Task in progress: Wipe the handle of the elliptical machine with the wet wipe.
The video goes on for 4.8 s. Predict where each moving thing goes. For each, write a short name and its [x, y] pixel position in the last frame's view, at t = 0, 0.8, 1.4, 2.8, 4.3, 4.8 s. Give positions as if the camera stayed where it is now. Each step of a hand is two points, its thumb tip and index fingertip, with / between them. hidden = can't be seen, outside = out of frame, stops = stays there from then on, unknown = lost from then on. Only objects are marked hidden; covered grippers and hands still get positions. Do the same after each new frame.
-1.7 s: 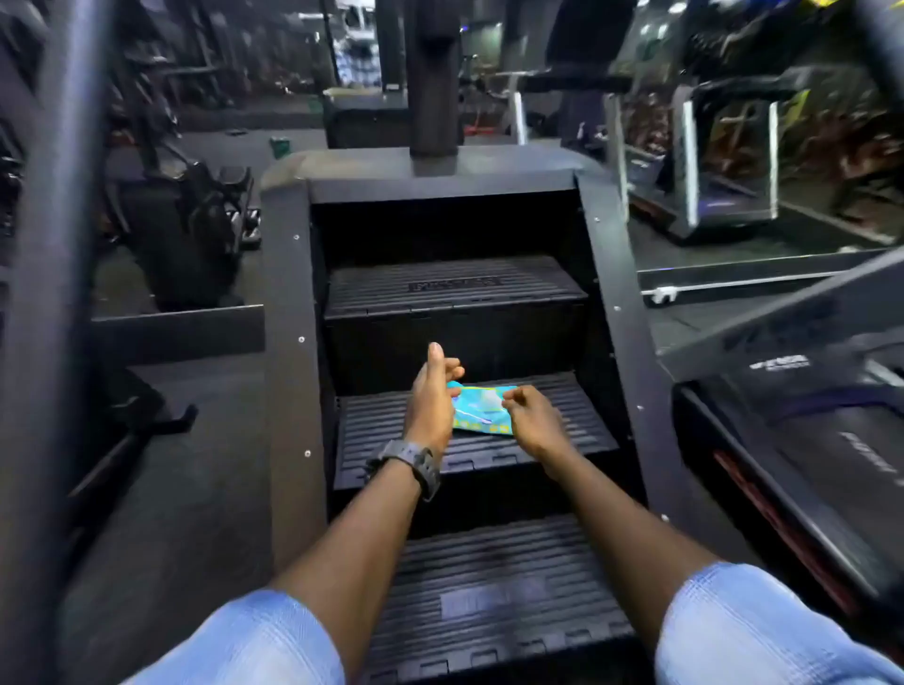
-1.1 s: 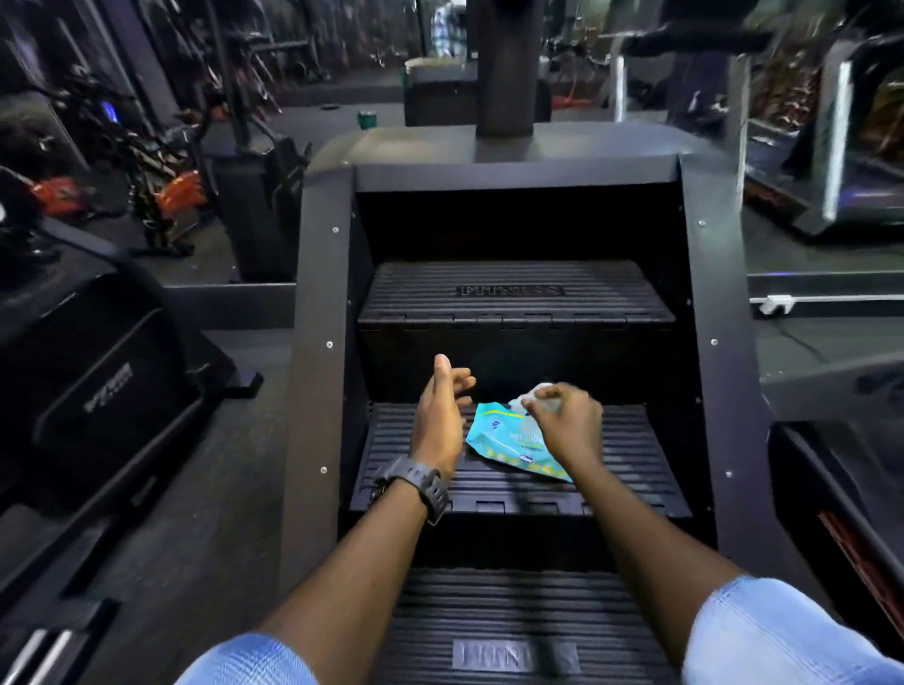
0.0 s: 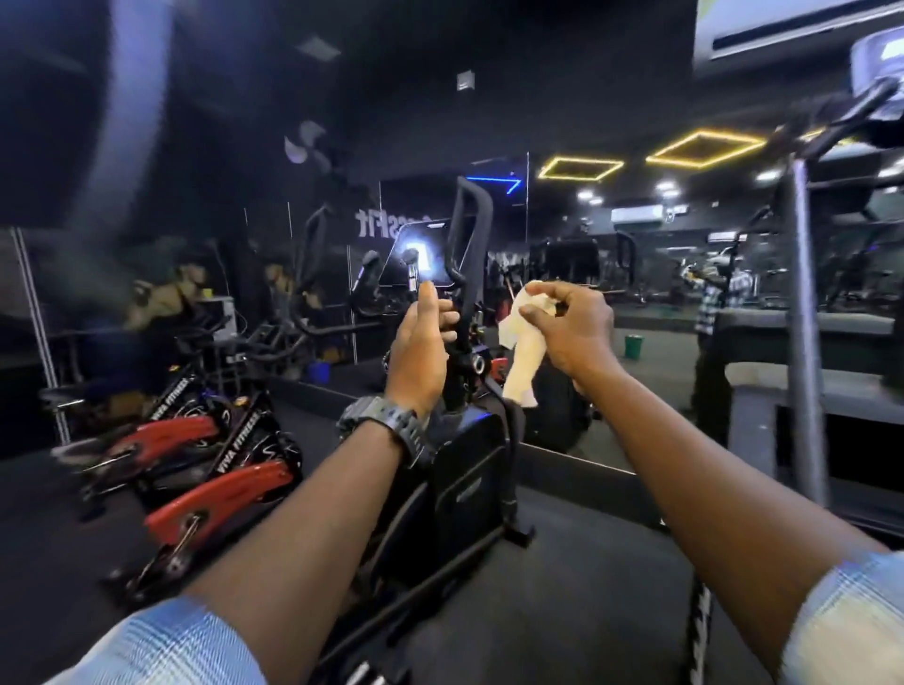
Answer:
white wet wipe: [525, 346] [480, 288] [466, 256] [465, 258] [435, 242] [444, 222]
left hand: [427, 282]/[461, 303] [426, 265]/[440, 271] [455, 259]/[460, 251] [451, 245]/[448, 228] [425, 245]/[439, 249] [426, 243]/[439, 246]
right hand: [522, 307]/[528, 288] [466, 286]/[478, 255] [460, 277]/[461, 262] [472, 264]/[466, 264] [438, 249]/[436, 248] [453, 225]/[446, 223]

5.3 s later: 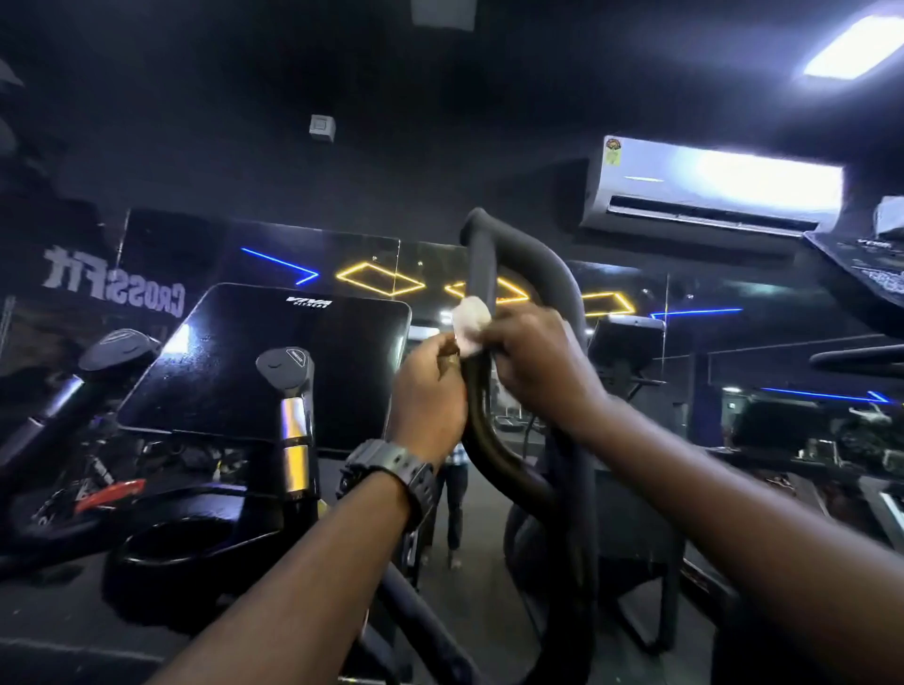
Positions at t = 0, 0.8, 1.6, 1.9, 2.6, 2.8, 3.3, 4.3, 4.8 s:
white wet wipe: [470, 323] [487, 299] [472, 350] [477, 239] [516, 271] [515, 242] [527, 286] [535, 482] [580, 448]
left hand: [460, 351]/[475, 337] [441, 325]/[462, 315] [459, 283]/[481, 291] [455, 264]/[479, 279] [467, 297]/[470, 275] [479, 292]/[481, 263] [484, 318]/[487, 278] [478, 419]/[485, 379] [534, 468]/[544, 457]
right hand: [482, 338]/[474, 342] [497, 310]/[488, 309] [478, 379]/[461, 371] [499, 264]/[491, 262] [538, 290]/[528, 286] [527, 258]/[519, 253] [548, 290]/[537, 289] [564, 510]/[544, 496] [593, 467]/[580, 448]

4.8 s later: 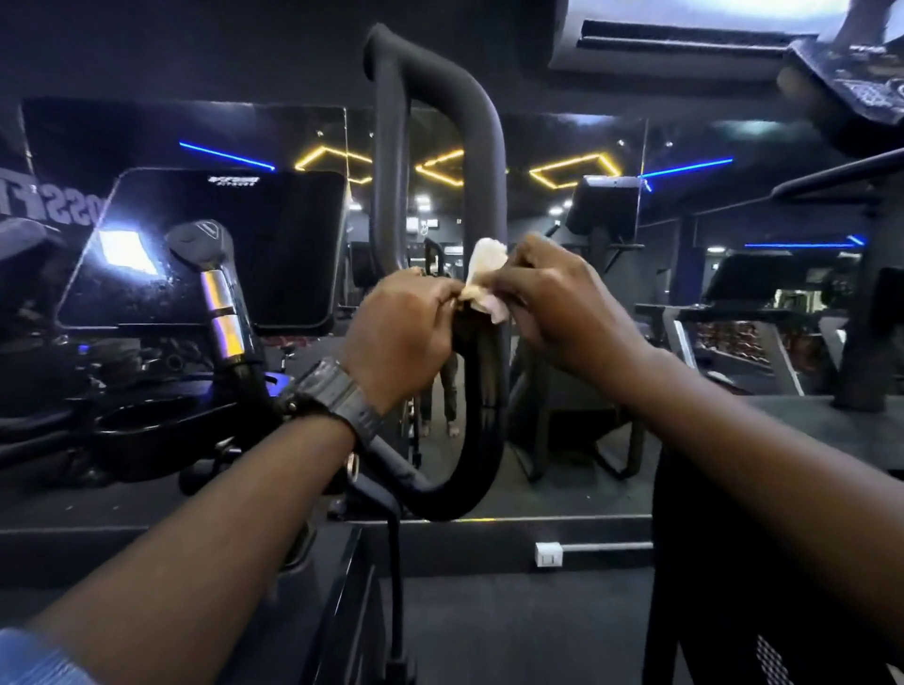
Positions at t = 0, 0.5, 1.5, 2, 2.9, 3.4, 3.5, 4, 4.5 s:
white wet wipe: [486, 278] [473, 408] [513, 415] [489, 424] [499, 480] [452, 474] [443, 473] [385, 430] [378, 456]
left hand: [443, 303]/[458, 294] [443, 327]/[460, 308] [483, 376]/[487, 336] [455, 413]/[469, 386] [484, 438]/[481, 404] [492, 459]/[483, 427] [490, 461]/[489, 426] [481, 477]/[448, 470] [443, 472]/[418, 456]
right hand: [497, 294]/[487, 279] [494, 428]/[471, 418] [518, 433]/[513, 424] [506, 434]/[483, 425] [486, 462]/[480, 479] [457, 481]/[444, 476] [455, 495]/[439, 491] [415, 440]/[377, 435] [409, 467]/[376, 468]

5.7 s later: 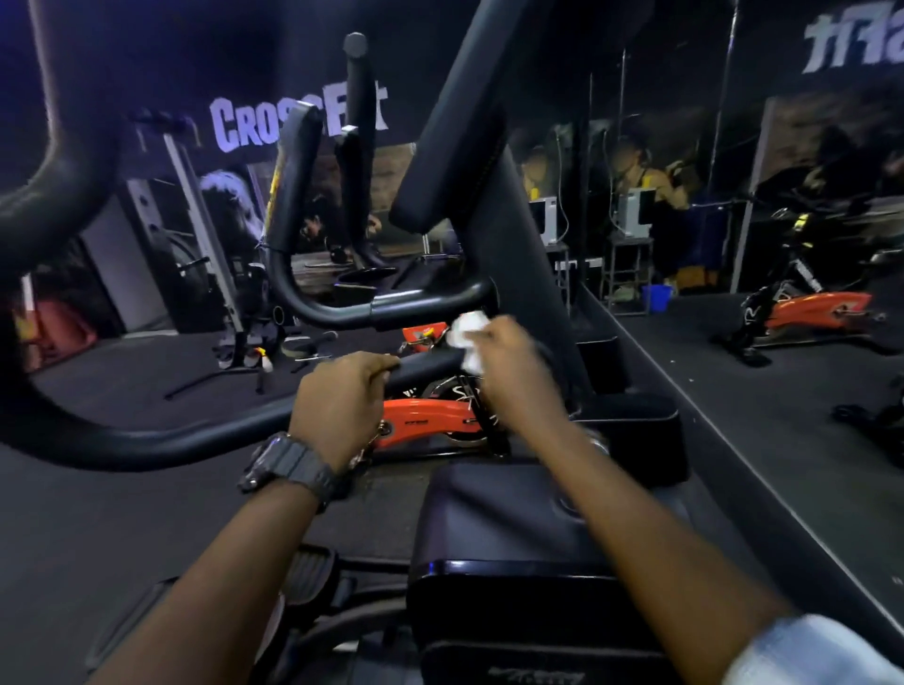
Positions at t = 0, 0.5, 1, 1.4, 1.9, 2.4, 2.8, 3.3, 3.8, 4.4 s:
white wet wipe: [468, 339] [397, 360] [188, 423] [453, 342] [534, 342] [421, 392] [266, 410] [185, 415] [74, 422] outside
left hand: [381, 374]/[396, 358] [276, 418]/[268, 410] [76, 439]/[94, 444] [229, 437]/[255, 410] [393, 381]/[427, 364] [281, 398]/[304, 391] [174, 428]/[205, 423] unknown
right hand: [488, 363]/[466, 339] [416, 381]/[399, 355] [228, 453]/[190, 429] [456, 363]/[448, 341] [523, 356]/[537, 338] [405, 394]/[419, 372] [254, 460]/[264, 432] unknown

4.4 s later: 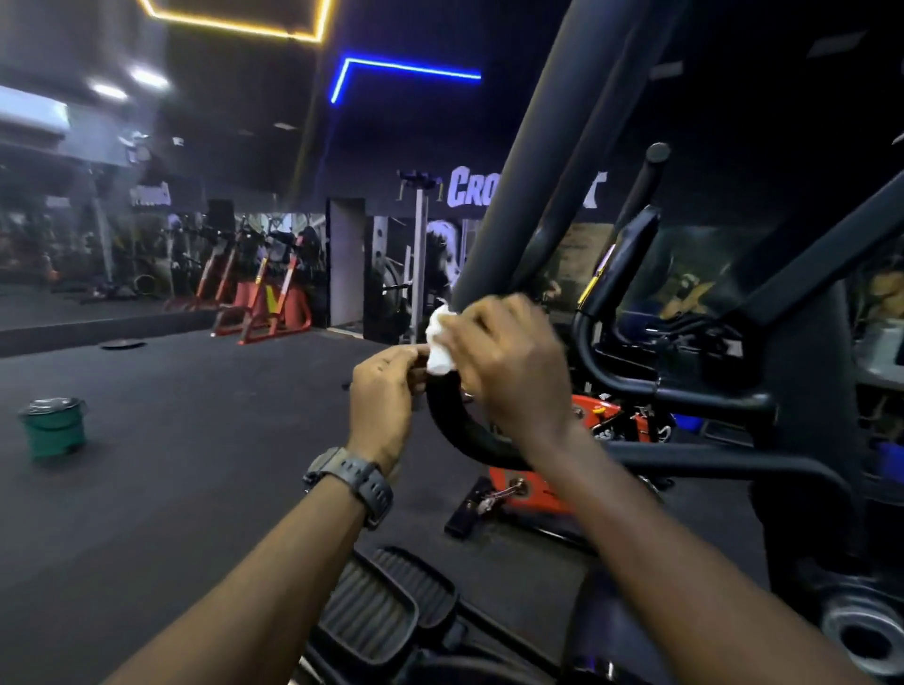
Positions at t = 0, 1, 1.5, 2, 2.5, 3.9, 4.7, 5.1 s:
white wet wipe: [441, 340] [490, 191] [471, 209] [471, 254] [480, 239] [600, 248] [598, 272] [611, 268]
left hand: [416, 354]/[442, 356] [490, 283]/[492, 275] [500, 270]/[501, 248] [518, 252]/[539, 238] [513, 273]/[527, 234] [580, 274]/[585, 274] [587, 269]/[597, 268] [580, 269]/[588, 285]
right hand: [452, 314]/[455, 316] [478, 159]/[506, 168] [465, 192]/[479, 181] [463, 269]/[470, 269] [468, 246]/[484, 251] [591, 257]/[610, 235] [590, 274]/[602, 271] [594, 266]/[623, 267]

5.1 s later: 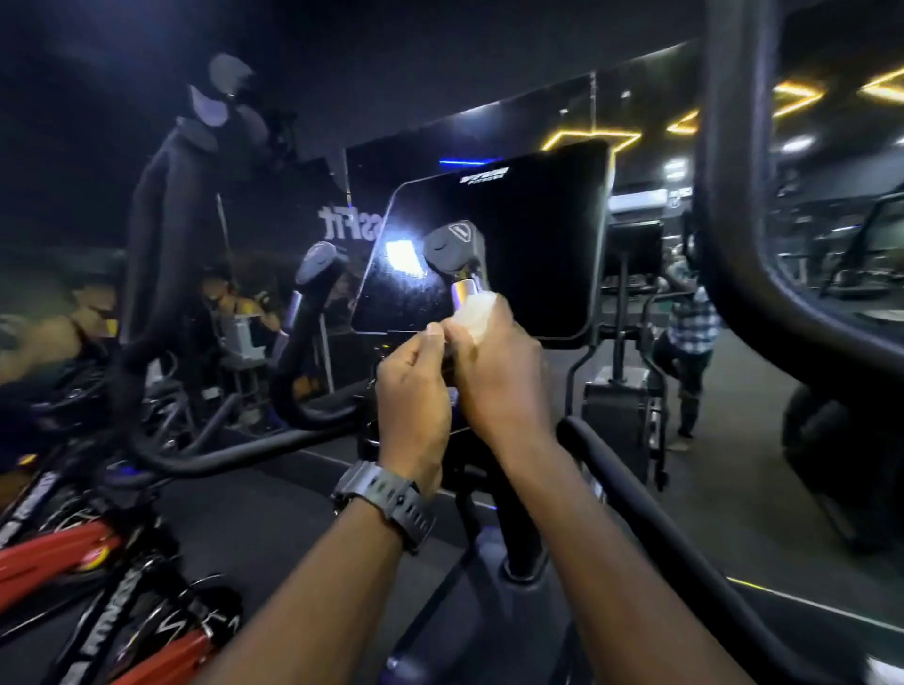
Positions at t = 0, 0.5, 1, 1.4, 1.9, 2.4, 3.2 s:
white wet wipe: [475, 314] [491, 355] [491, 338] [442, 277] [444, 249] [459, 275] [503, 419]
left hand: [433, 326]/[469, 348] [462, 309]/[472, 367] [424, 311]/[463, 320] [422, 256]/[463, 279] [427, 233]/[449, 254] [432, 241]/[447, 247] [463, 333]/[497, 359]
right hand: [449, 316]/[478, 308] [468, 363]/[483, 354] [463, 340]/[480, 330] [428, 307]/[462, 240] [439, 269]/[460, 223] [456, 298]/[481, 245] [500, 419]/[529, 392]

